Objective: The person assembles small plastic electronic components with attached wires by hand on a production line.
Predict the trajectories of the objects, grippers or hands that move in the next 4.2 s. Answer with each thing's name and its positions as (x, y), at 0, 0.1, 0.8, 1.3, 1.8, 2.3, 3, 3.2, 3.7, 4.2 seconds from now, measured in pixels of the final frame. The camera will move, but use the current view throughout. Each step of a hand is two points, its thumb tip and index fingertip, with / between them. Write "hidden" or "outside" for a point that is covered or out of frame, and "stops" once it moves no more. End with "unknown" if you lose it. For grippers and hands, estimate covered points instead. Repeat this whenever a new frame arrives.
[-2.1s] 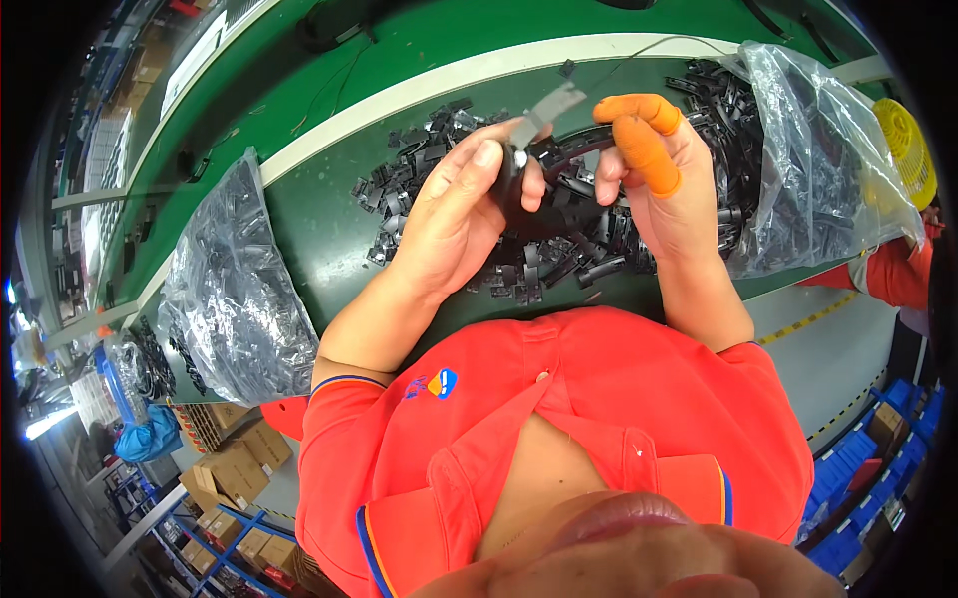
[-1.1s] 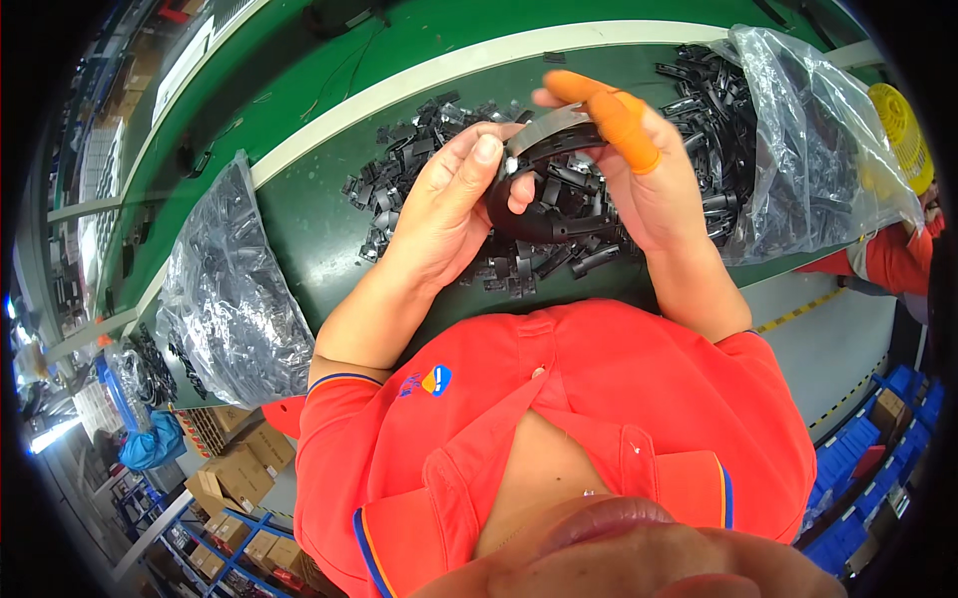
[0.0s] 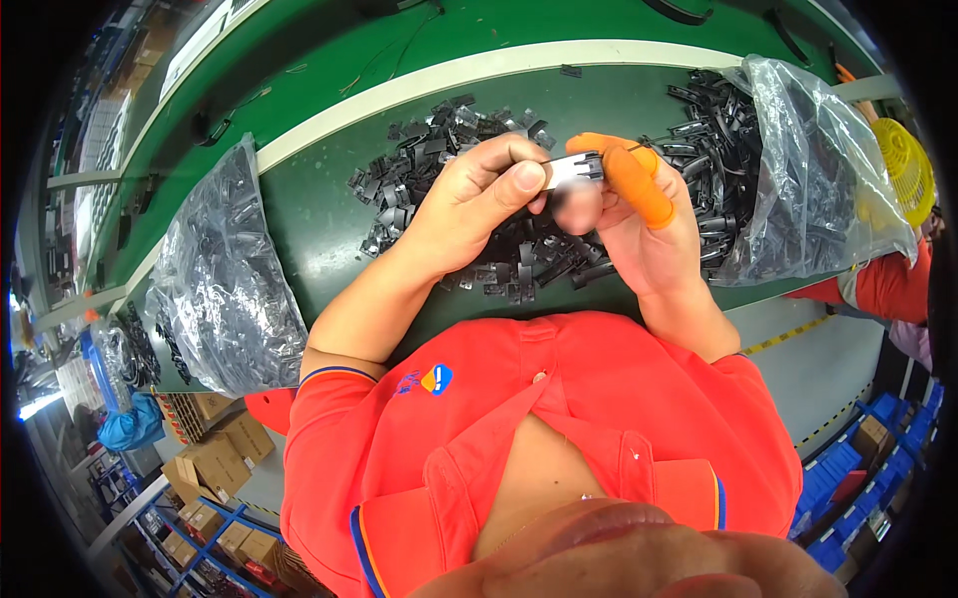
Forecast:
black headband with metal slider and wire: (536, 191) (537, 193) (539, 209) (496, 176) (459, 145) (527, 149) (559, 150) (559, 157) (545, 164) (563, 226)
curved black plastic strip: (581, 173) (582, 176) (568, 204) (516, 126) hidden hidden hidden hidden hidden hidden
small black plastic clip: (570, 70) (570, 70) (570, 70) (580, 67) (587, 64) (557, 153) hidden hidden hidden hidden
left hand: (538, 167)/(546, 188) (543, 173)/(544, 183) (540, 220)/(557, 177) (483, 171)/(524, 152) (420, 116)/(460, 78) (536, 172)/(527, 117) (551, 194)/(563, 159) (545, 195)/(563, 162) (538, 166)/(555, 151) (595, 274)/(592, 208)
right hand: (632, 151)/(574, 138) (629, 154)/(573, 141) (596, 170)/(583, 158) (601, 64)/(554, 94) (594, 68)/(588, 62) (584, 156)/(586, 125) (557, 159)/(537, 125) (552, 170)/(536, 133) (529, 185)/(530, 122) (547, 245)/(545, 194)

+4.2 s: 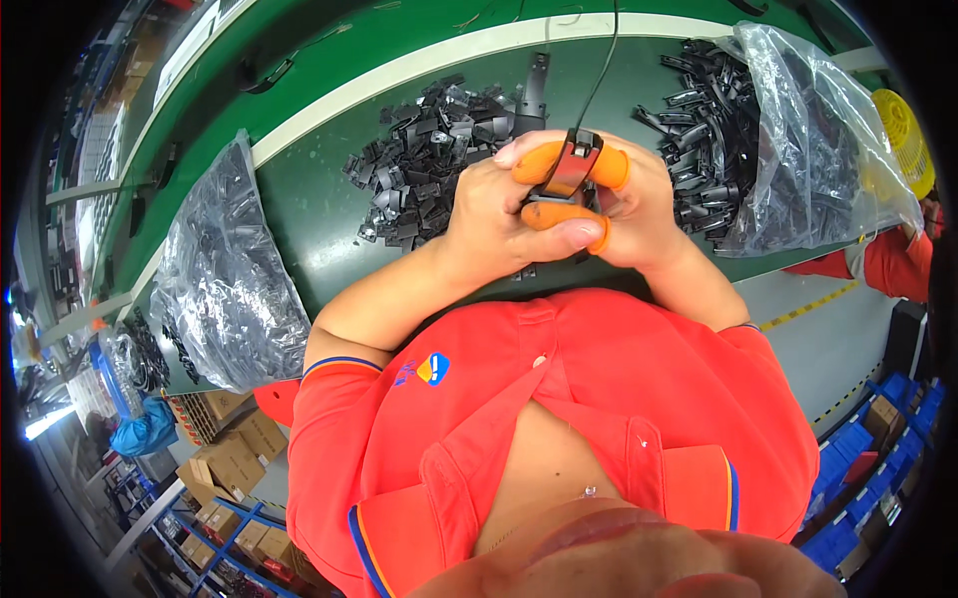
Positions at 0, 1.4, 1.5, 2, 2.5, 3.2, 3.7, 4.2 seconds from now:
black headband with metal slider and wire: (554, 191) (372, 3) stops
black headband with metal slider and wire: (260, 81) (260, 81) (270, 68) (209, 136) (234, 126) (356, 202) (453, 132) (468, 146)
bunch of black headbands: hidden outside outside (312, 5) (214, 341) (215, 322) stops
curved black plastic strip: hidden hidden hidden hidden hidden hidden (543, 63) (530, 85)
left hand: (590, 237)/(582, 172) (271, 44)/(241, 58) (279, 57)/(251, 72) (230, 90)/(228, 90) (269, 76)/(254, 76) (321, 92)/(391, 34) (425, 78)/(471, 61) (457, 83)/(500, 68)
right hand: (538, 211)/(533, 160) outside outside (325, 7)/outside (265, 310)/(248, 309) (631, 117)/(643, 98) (607, 55)/(588, 31) (578, 72)/(567, 45)

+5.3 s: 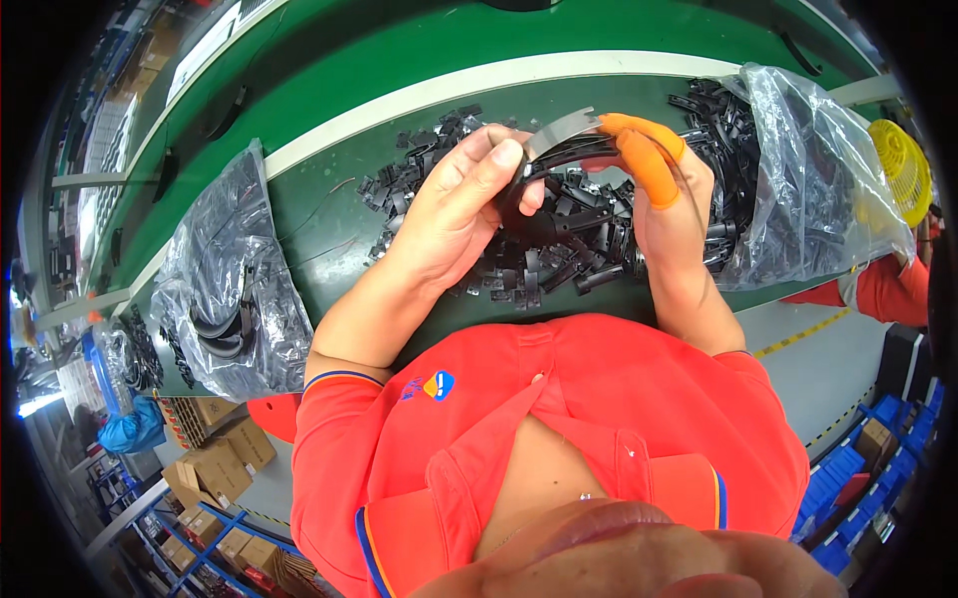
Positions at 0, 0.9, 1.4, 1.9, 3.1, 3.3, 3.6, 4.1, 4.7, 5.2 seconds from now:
black headband with metal slider and wire: (510, 203) (493, 190) (506, 185) (524, 180) (539, 207) (554, 215) (518, 167) (399, 120) (496, 133) (536, 149)
curved black plastic strip: (570, 151) (551, 130) (562, 145) (562, 166) (567, 198) (580, 202) (544, 122) hidden hidden hidden
small black plastic clip: hidden hidden hidden hidden hidden hidden hidden (547, 128) (588, 134) (547, 156)
left hand: (508, 140)/(534, 151) (475, 117)/(513, 118) (503, 134)/(526, 129) (529, 160)/(538, 159) (555, 223)/(565, 191) (557, 224)/(584, 210) (506, 168)/(539, 147) (325, 99)/(368, 48) (485, 129)/(497, 88) (542, 175)/(534, 123)
right hand: (628, 138)/(609, 117) (608, 140)/(586, 119) (625, 129)/(594, 116) (622, 147)/(580, 139) (590, 154)/(574, 148) (596, 153)/(581, 146) (620, 111)/(577, 101) (557, 136)/(546, 117) (598, 137)/(594, 118) (566, 167)/(571, 133)

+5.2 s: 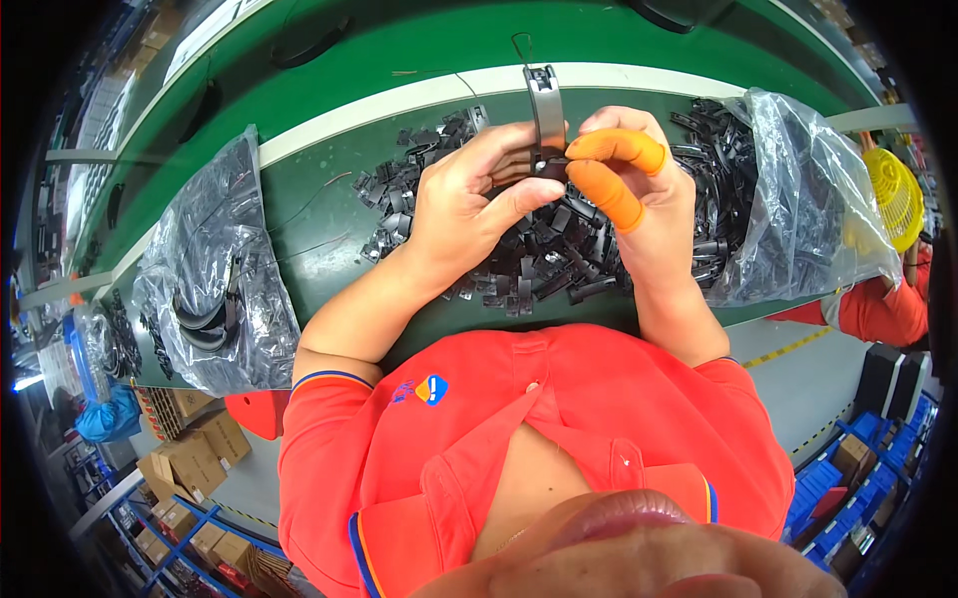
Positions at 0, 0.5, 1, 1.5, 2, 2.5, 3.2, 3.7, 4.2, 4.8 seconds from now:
black headband with metal slider and wire: (546, 157) (578, 169) (564, 192) (576, 245) (582, 243) (622, 209) (602, 223) (544, 91) (522, 28) (522, 28)
black headband with metal slider and wire: (310, 48) (310, 48) (310, 48) (310, 48) (310, 48) (310, 48) (310, 48) (310, 48) (405, 12) (390, 82)
curved black plastic strip: hidden hidden hidden hidden hidden hidden hidden hidden (677, 165) (614, 122)
left hand: (552, 184)/(548, 130) (571, 210)/(578, 169) (559, 195)/(572, 175) (601, 283)/(592, 214) (612, 263)/(596, 224) (614, 240)/(614, 213) (634, 279)/(638, 232) (569, 117)/(563, 88) (395, 0)/(365, 15) (358, 16)/(412, 9)
right hand: (577, 177)/(586, 144) (570, 172)/(546, 139) (544, 212)/(543, 141) (551, 251)/(552, 212) (556, 249)/(554, 213) (639, 207)/(601, 166) (600, 234)/(587, 184) (665, 144)/(667, 108) (675, 170)/(677, 150) (655, 127)/(637, 98)

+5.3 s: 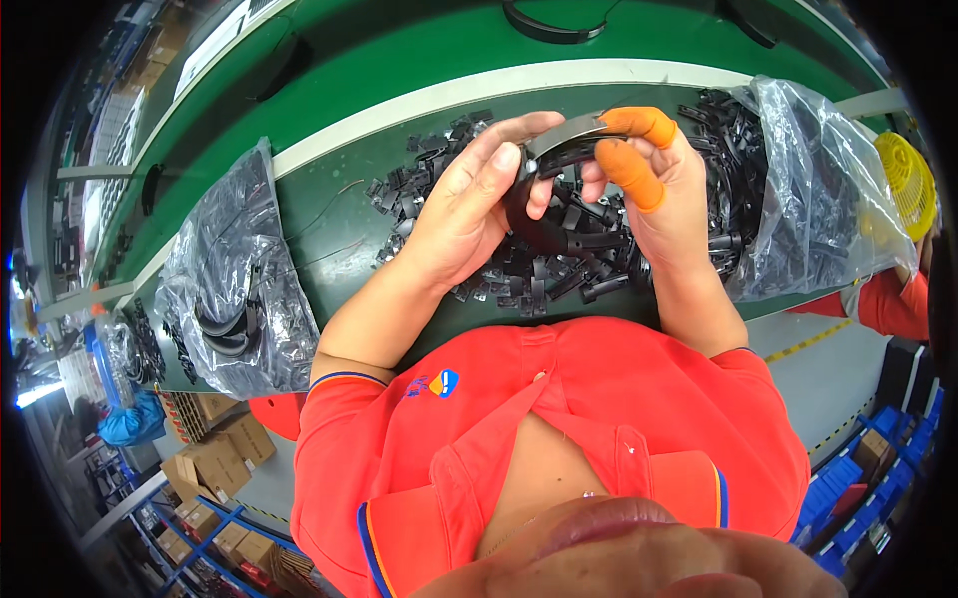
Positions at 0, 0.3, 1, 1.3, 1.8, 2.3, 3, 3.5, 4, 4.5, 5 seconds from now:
black headband with metal slider and wire: (518, 209) (530, 205) (540, 208) (539, 198) (549, 206) (543, 224) (432, 127) (484, 150) (505, 160) (550, 162) (576, 169)
curved black plastic strip: (569, 151) (579, 160) (587, 167) (580, 173) (583, 187) (574, 209) hidden hidden hidden hidden hidden
small black plastic clip: hidden hidden hidden hidden hidden hidden (582, 168) (598, 146) (576, 126) (568, 167) hidden
left hand: (509, 143)/(553, 130) (524, 144)/(558, 148) (538, 164)/(552, 167) (526, 157)/(549, 163) (553, 191)/(548, 202) (546, 229)/(565, 187) (369, 93)/(414, 57) (445, 113)/(479, 80) (491, 139)/(516, 103) (553, 186)/(543, 133) (570, 211)/(567, 168)
right hand: (606, 146)/(596, 118) (622, 148)/(592, 128) (630, 131)/(604, 131) (649, 149)/(585, 143) (610, 177)/(569, 168) (597, 173)/(582, 169) (624, 150)/(613, 138) (603, 148)/(596, 129) (585, 128)/(578, 120) (589, 175)/(595, 140) (565, 172)/(549, 138)

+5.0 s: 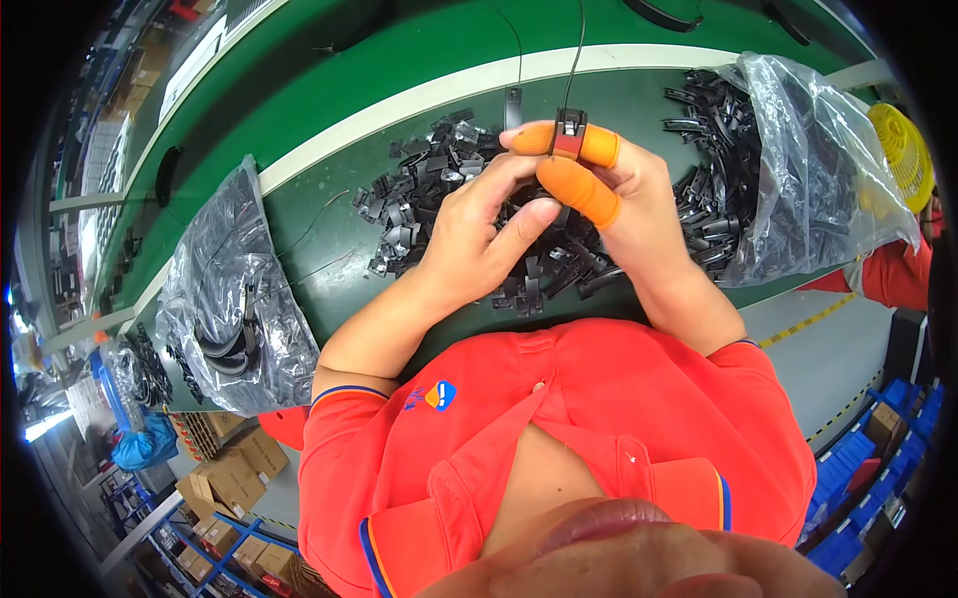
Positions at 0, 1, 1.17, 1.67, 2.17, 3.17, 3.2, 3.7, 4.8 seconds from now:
black headband with metal slider and wire: (554, 167) (550, 191) (565, 200) (564, 245) (567, 226) (529, 23) stops
black headband with metal slider and wire: (364, 25) hidden hidden hidden hidden outside outside outside (497, 216)
curved black plastic strip: hidden hidden hidden hidden hidden (681, 122) (681, 122) (650, 149) (542, 162)
left hand: (556, 208)/(551, 163) (544, 187)/(566, 166) (533, 189)/(556, 177) (599, 283)/(595, 224) (609, 266)/(604, 221) outside outside outside (482, 153)/(530, 132)
right hand: (548, 169)/(528, 134) (528, 216)/(518, 151) (542, 225)/(530, 158) (547, 245)/(539, 202) (589, 212)/(547, 179) (690, 135)/(680, 107) (689, 138)/(679, 113) (653, 146)/(653, 128) (578, 153)/(565, 130)

